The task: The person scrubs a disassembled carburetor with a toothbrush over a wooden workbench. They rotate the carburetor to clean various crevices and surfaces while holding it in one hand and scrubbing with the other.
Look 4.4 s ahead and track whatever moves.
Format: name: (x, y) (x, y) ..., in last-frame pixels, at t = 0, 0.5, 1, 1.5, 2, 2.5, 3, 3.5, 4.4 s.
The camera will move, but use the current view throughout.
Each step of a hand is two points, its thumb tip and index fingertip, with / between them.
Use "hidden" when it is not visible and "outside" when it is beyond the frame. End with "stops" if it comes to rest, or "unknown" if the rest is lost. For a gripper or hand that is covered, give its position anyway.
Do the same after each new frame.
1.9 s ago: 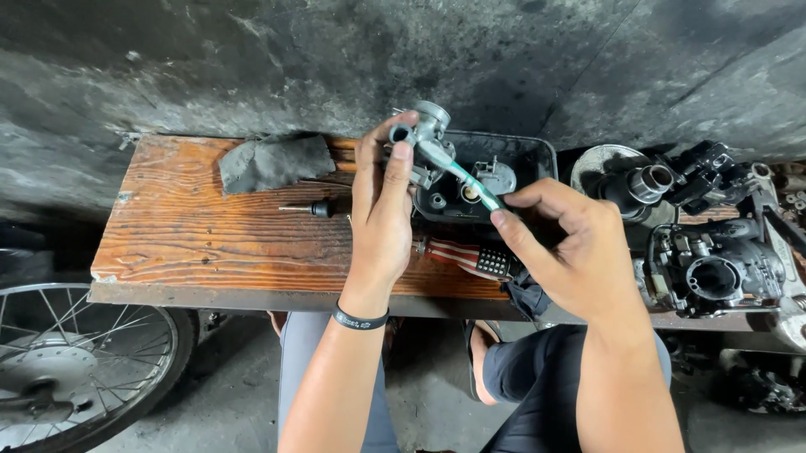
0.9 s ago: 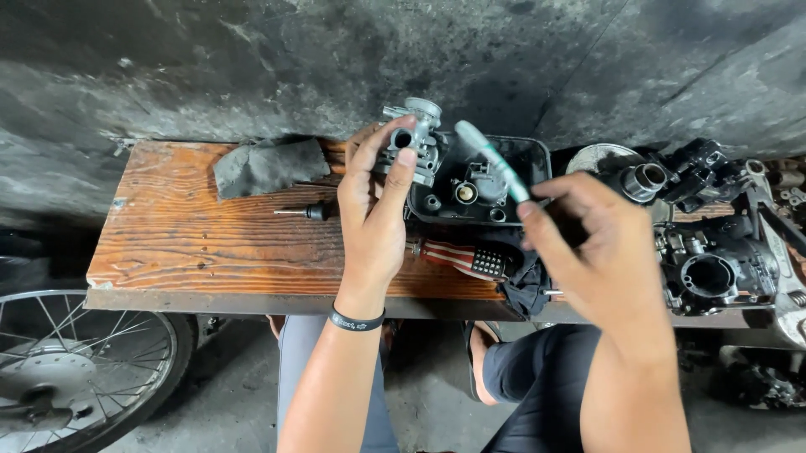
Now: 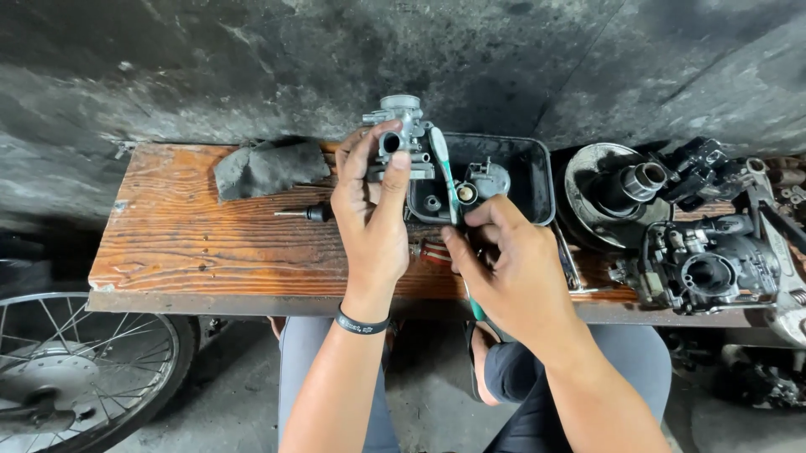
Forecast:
silver metal carburetor body: (401, 140) (391, 140) (434, 159) (462, 169) (417, 152) (416, 155) (424, 159) (412, 147) (408, 147)
green and white toothbrush: (455, 220) (468, 247) (501, 209) (519, 209) (520, 193) (491, 197) (503, 201) (532, 180) (513, 181)
left hand: (400, 155)/(398, 126) (373, 148)/(373, 120) (424, 157)/(428, 127) (457, 171)/(460, 141) (397, 148)/(385, 116) (390, 153)/(396, 121) (409, 164)/(423, 133) (411, 155)/(406, 130) (412, 160)/(402, 133)
right hand: (447, 234)/(468, 233) (483, 264)/(479, 248) (524, 220)/(519, 204) (502, 217)/(500, 202) (540, 207)/(534, 193) (482, 194)/(497, 189) (487, 191)/(509, 196) (557, 177)/(589, 207) (520, 199)/(519, 163)

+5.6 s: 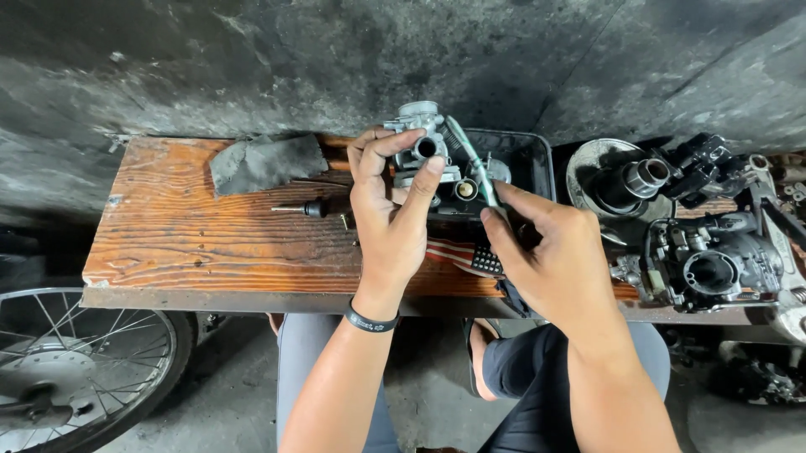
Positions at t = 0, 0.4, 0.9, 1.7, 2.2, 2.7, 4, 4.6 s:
silver metal carburetor body: (423, 146) (416, 142) (407, 147) (430, 154) (432, 159) (450, 175) (428, 172) (429, 172)
green and white toothbrush: (487, 189) (500, 186) (480, 192) (512, 181) (508, 183) (493, 187) (519, 176) (510, 183)
left hand: (436, 161)/(422, 135) (424, 159)/(413, 133) (410, 158)/(386, 110) (444, 172)/(394, 102) (447, 181)/(403, 106) (462, 202)/(433, 121) (448, 195)/(408, 125) (443, 191)/(418, 154)
right hand: (489, 216)/(486, 183) (496, 207)/(515, 184) (474, 199)/(481, 186) (518, 197)/(516, 172) (515, 204)/(512, 178) (506, 201)/(499, 178) (521, 189)/(528, 161) (517, 193)/(518, 180)

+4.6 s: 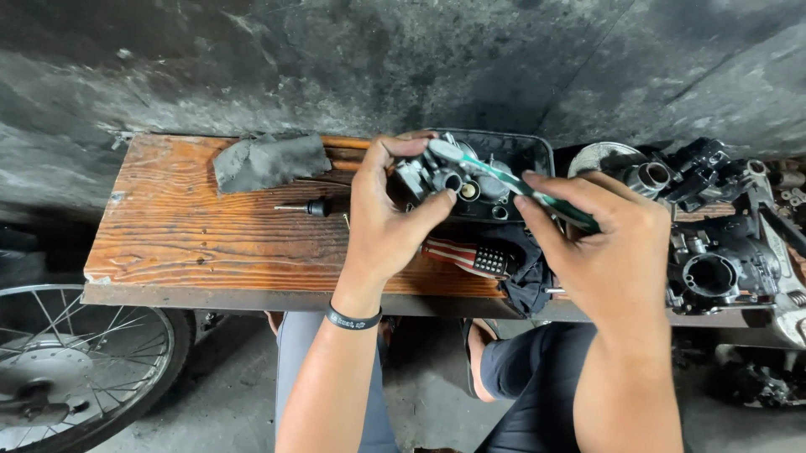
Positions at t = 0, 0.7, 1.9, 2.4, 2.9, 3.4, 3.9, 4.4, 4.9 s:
silver metal carburetor body: (436, 171) (430, 169) (428, 167) (431, 169) (420, 145) (433, 157) (451, 165) (462, 178) (444, 162)
green and white toothbrush: (516, 184) (505, 183) (505, 171) (513, 177) (499, 197) (486, 202) (541, 169) (543, 174) (557, 157)
left hand: (450, 190)/(426, 153) (449, 183)/(421, 149) (450, 185)/(404, 144) (451, 187)/(405, 145) (425, 164)/(385, 124) (445, 176)/(421, 137) (426, 166)/(435, 130) (441, 169)/(448, 136) (471, 185)/(433, 117)
right hand: (523, 194)/(524, 180) (503, 198)/(511, 191) (509, 183)/(516, 181) (517, 193)/(526, 190) (505, 208)/(502, 192) (490, 206)/(485, 196) (558, 192)/(557, 169) (550, 188)/(548, 164) (579, 173)/(574, 158)

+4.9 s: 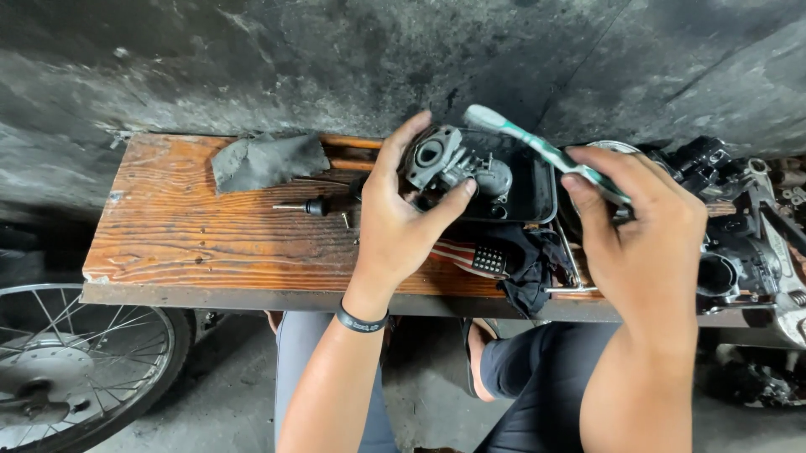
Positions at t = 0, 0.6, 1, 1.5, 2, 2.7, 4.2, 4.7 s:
green and white toothbrush: (554, 156) (516, 180) (529, 181) (531, 212) (531, 207) (532, 209) (507, 200) (507, 199)
left hand: (468, 185)/(429, 117) (464, 184)/(434, 120) (459, 185)/(427, 119) (430, 197)/(459, 139) (425, 189)/(463, 144) (426, 192)/(464, 145) (455, 201)/(442, 124) (461, 199)/(443, 123)
right hand: (576, 172)/(571, 157) (528, 195)/(526, 179) (543, 194)/(541, 179) (545, 223)/(537, 197) (541, 222)/(535, 194) (534, 223)/(533, 195) (523, 218)/(511, 188) (521, 217)/(508, 184)

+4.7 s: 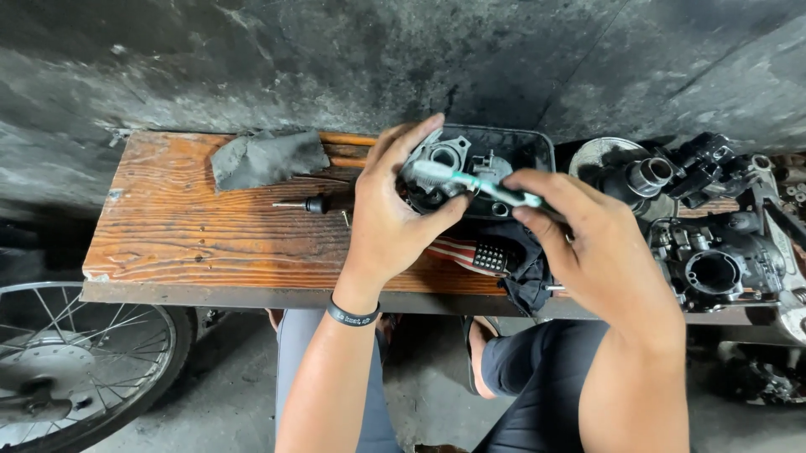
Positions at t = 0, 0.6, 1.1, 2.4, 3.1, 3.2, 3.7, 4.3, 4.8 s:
silver metal carburetor body: (436, 167) (424, 164) (397, 149) (413, 151) (408, 149) (418, 153) (421, 151) (415, 140) (423, 158)
green and white toothbrush: (508, 196) (522, 187) (515, 183) (500, 189) (490, 200) (482, 183) (528, 173) (495, 204) (557, 163)
left hand: (462, 197)/(443, 120) (462, 190)/(431, 115) (402, 152)/(384, 117) (395, 139)/(420, 129) (385, 135)/(412, 129) (400, 139)/(429, 133) (404, 145)/(403, 123) (389, 140)/(410, 125) (429, 157)/(416, 114)
right hand: (522, 214)/(509, 182) (538, 209)/(527, 177) (522, 197)/(515, 174) (511, 224)/(509, 190) (494, 236)/(499, 213) (486, 215)/(491, 202) (544, 201)/(538, 170) (496, 234)/(505, 207) (563, 185)/(564, 157)

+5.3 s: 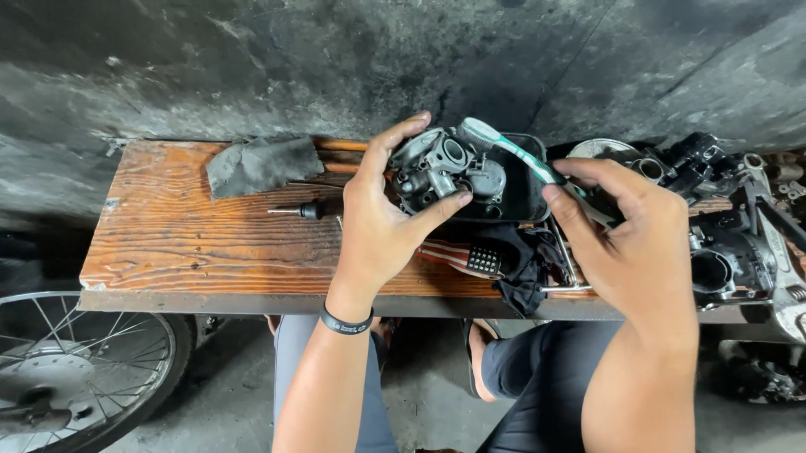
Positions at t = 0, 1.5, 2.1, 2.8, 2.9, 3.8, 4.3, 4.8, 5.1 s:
silver metal carburetor body: (432, 169) (436, 189) (439, 190) (394, 147) (385, 148) (395, 157) (425, 168) (421, 170) (417, 170)
green and white toothbrush: (544, 171) (534, 176) (523, 176) (520, 183) (495, 193) (481, 191) (529, 172) (531, 200) (503, 208)
left hand: (466, 196)/(422, 124) (464, 220)/(419, 104) (468, 221)/(424, 110) (414, 171)/(379, 111) (368, 147)/(366, 113) (428, 179)/(398, 127) (422, 194)/(422, 138) (419, 191)/(414, 123) (407, 193)/(417, 131)
right hand: (552, 190)/(555, 172) (554, 192)/(553, 164) (533, 188)/(530, 163) (525, 194)/(531, 176) (514, 212)/(502, 190) (488, 204)/(481, 186) (544, 197)/(549, 171) (534, 207)/(538, 193) (511, 223)/(507, 199)

